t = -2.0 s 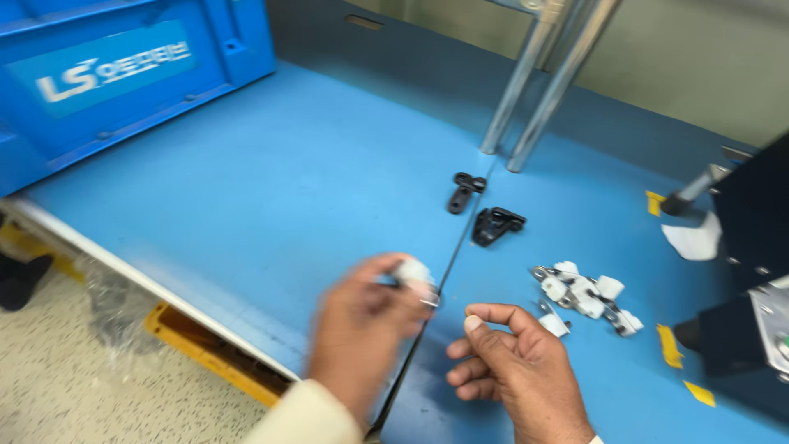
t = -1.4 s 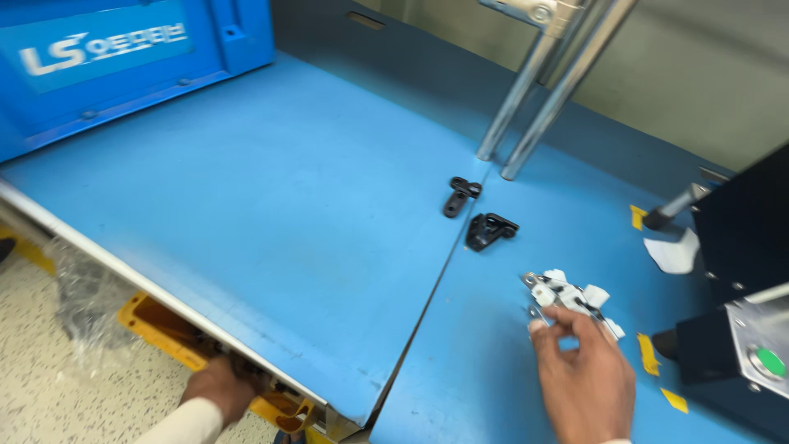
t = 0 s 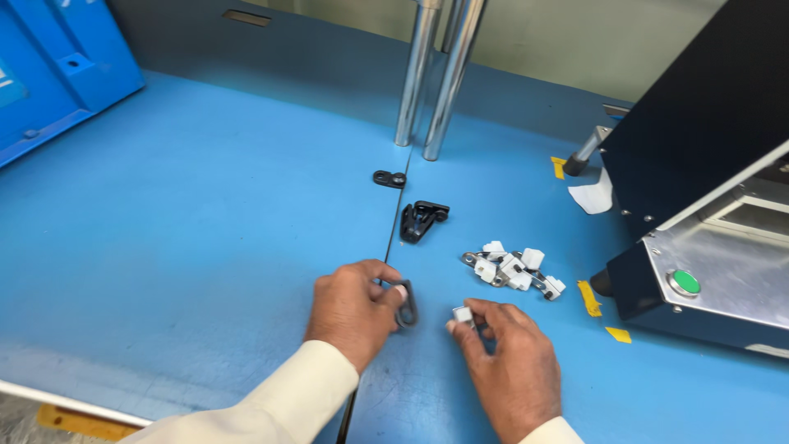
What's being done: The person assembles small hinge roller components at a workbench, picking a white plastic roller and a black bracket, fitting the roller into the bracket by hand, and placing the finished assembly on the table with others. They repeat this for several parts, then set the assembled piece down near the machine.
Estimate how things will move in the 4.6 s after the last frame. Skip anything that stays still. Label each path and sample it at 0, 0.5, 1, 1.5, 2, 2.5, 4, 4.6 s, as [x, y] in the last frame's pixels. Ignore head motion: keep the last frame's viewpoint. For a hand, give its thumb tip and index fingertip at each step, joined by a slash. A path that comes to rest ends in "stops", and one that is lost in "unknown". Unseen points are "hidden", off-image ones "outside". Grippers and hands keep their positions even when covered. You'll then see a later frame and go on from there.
black oval bracket: [407, 305] [426, 332] [447, 348] [436, 343] [447, 340] [442, 326] [437, 332] [443, 319]
white plastic roller with metal tab: [465, 317] [468, 327] [462, 335] [445, 341] [452, 326] [455, 322] [436, 330] [442, 318]
left hand: [399, 294]/[396, 280] [417, 320]/[412, 323] [436, 327]/[432, 335] [427, 322]/[431, 330] [428, 333]/[438, 318] [447, 345]/[430, 310] [437, 346]/[433, 315] [445, 338]/[446, 300]
right hand: [450, 330]/[473, 303] [461, 333]/[469, 307] [455, 337]/[471, 322] [442, 350]/[445, 320] [445, 324]/[459, 316] [455, 317]/[456, 321] [452, 319]/[443, 333] [458, 337]/[452, 350]

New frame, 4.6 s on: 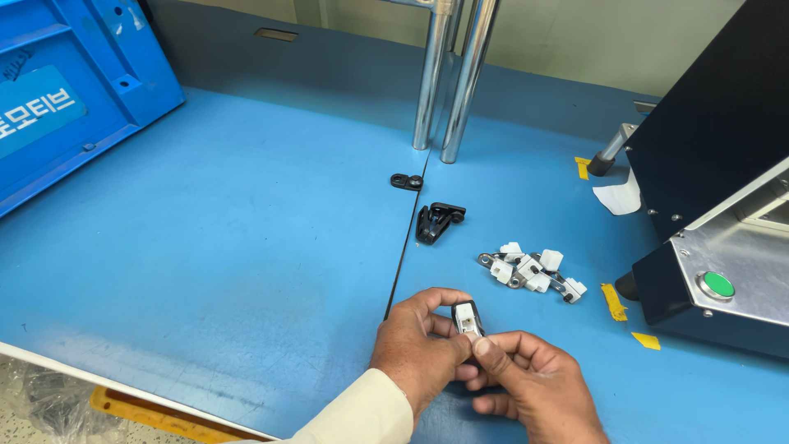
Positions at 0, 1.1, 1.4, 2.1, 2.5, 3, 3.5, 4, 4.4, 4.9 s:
black oval bracket: [469, 322] [489, 319] [482, 317] [483, 323] [482, 323] [477, 327] [476, 325] [473, 320] [463, 324] [460, 329]
white plastic roller with metal tab: [467, 322] [485, 323] [484, 318] [483, 325] [481, 324] [476, 325] [476, 324] [475, 321] [465, 327] [463, 333]
left hand: [470, 340]/[471, 302] [478, 298]/[472, 313] [481, 308]/[465, 313] [478, 321]/[479, 328] [471, 321]/[472, 329] [467, 322]/[468, 333] [468, 317]/[467, 330] [472, 321]/[472, 330] [469, 326]/[462, 335] [469, 333]/[463, 337]
right hand: [485, 341]/[480, 356] [497, 322]/[488, 331] [503, 319]/[487, 322] [496, 311]/[485, 331] [490, 325]/[485, 325] [487, 327]/[494, 306] [485, 326]/[499, 309] [486, 323]/[496, 304] [485, 323]/[502, 304] [487, 333]/[490, 320]

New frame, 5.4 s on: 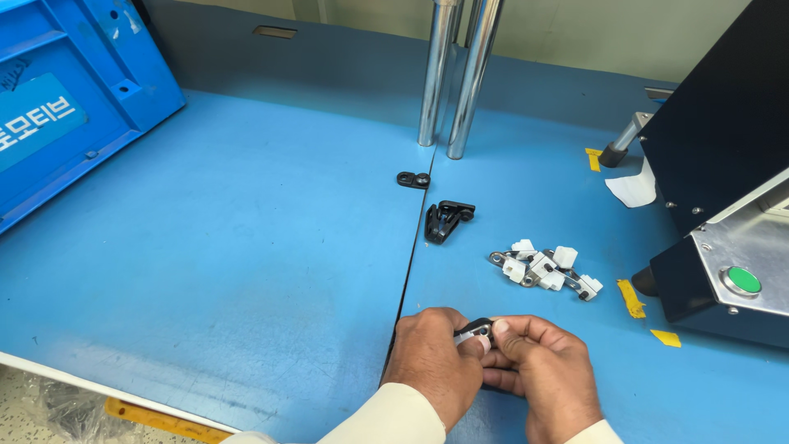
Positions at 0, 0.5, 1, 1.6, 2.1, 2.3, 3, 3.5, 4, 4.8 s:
black oval bracket: [473, 329] [470, 330] [468, 322] [480, 317] [475, 323] [473, 318] [470, 314] [473, 319] [243, 379] hidden
white plastic roller with metal tab: [472, 335] [470, 334] [472, 324] [478, 322] [475, 318] [469, 318] [469, 318] [474, 317] [245, 384] hidden
left hand: [478, 341]/[470, 346] [488, 341]/[465, 346] [485, 327]/[472, 340] [474, 319]/[478, 327] [441, 292]/[460, 317] [461, 306]/[463, 319] [463, 313]/[464, 322] [486, 337]/[455, 297] [240, 420]/[226, 388] outside
right hand: [498, 319]/[487, 327] [505, 337]/[508, 308] [491, 311]/[487, 312] [493, 318]/[485, 316] [496, 310]/[485, 313] [489, 308]/[479, 312] [500, 326]/[502, 301] [501, 312]/[493, 306] [447, 309]/[441, 309] [443, 230]/[451, 196]

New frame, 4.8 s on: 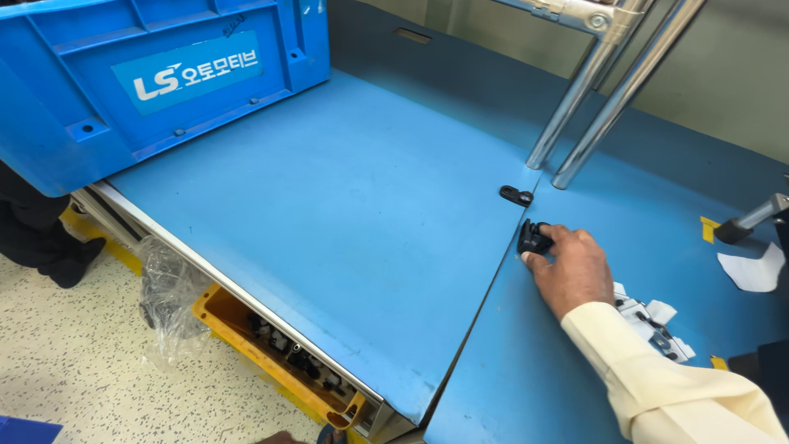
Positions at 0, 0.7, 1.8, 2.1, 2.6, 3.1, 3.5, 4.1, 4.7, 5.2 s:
black oval bracket: [538, 243] [519, 334] [543, 358] [540, 356] [539, 360] [541, 365] [547, 367] [567, 371] [575, 381] [570, 384]
white plastic roller with metal tab: [597, 307] [594, 307] [594, 359] [603, 359] [596, 378] [579, 363] [601, 364] [598, 374] [564, 381] [552, 381]
left hand: outside/[297, 443] [506, 328]/[510, 346] [526, 352]/[519, 349] [519, 350]/[506, 341] [522, 355]/[514, 348] [521, 361]/[511, 356] [525, 358]/[515, 352] [540, 358]/[531, 363] [543, 357]/[539, 371] [541, 352]/[542, 366]
right hand: [525, 255]/[542, 226] [597, 335]/[614, 307] [586, 366]/[602, 354] [594, 367]/[607, 353] [617, 375]/[640, 352] [570, 372]/[583, 345] [595, 373]/[618, 355] [594, 381]/[616, 367] [559, 385]/[580, 372] [556, 386]/[558, 362]

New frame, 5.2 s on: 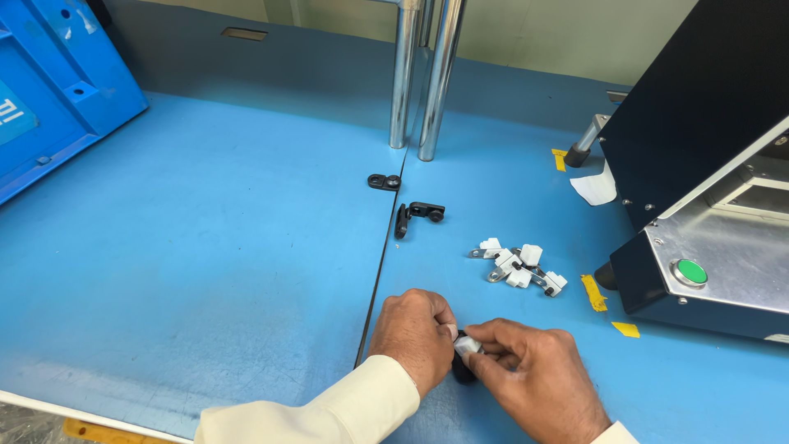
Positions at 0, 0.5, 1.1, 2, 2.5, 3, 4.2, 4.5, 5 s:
black oval bracket: [462, 359] [461, 350] [453, 342] [461, 336] [454, 337] [441, 339] [433, 312] [441, 321] [442, 323]
white plastic roller with metal tab: [467, 347] [469, 339] [462, 339] [458, 334] [450, 336] [445, 339] [431, 312] [438, 322] [441, 325]
left hand: [448, 325]/[453, 337] [450, 346]/[458, 330] [465, 371]/[445, 335] [464, 357]/[456, 322] [463, 360]/[455, 325] [448, 352]/[442, 324] [441, 323]/[431, 298] [456, 327]/[434, 310] [463, 330]/[447, 309]
right hand: [468, 352]/[467, 327] [467, 337]/[476, 329] [465, 328]/[469, 333] [473, 325]/[470, 342] [462, 332]/[465, 357] [462, 334]/[454, 351] [453, 330]/[449, 313] [458, 333]/[451, 340] [467, 323]/[462, 333]

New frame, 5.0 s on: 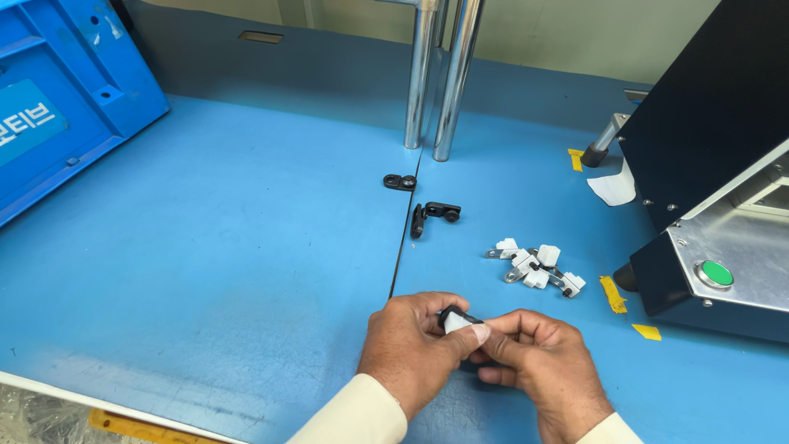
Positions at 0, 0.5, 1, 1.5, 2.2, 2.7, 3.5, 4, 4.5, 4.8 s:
left hand: [480, 330]/[464, 309] [463, 299]/[461, 308] [471, 319]/[452, 306] [458, 312]/[470, 329] [467, 329]/[460, 344] [465, 302]/[461, 322] [440, 313]/[443, 319] [433, 308]/[443, 323] stops
right hand: [483, 323]/[478, 333] [485, 313]/[479, 312] [479, 333]/[469, 331] [492, 312]/[477, 327] [478, 319]/[482, 321] [483, 312]/[475, 314] [463, 325]/[467, 315] [456, 322]/[469, 312] [471, 317]/[473, 315] [471, 302]/[464, 310]

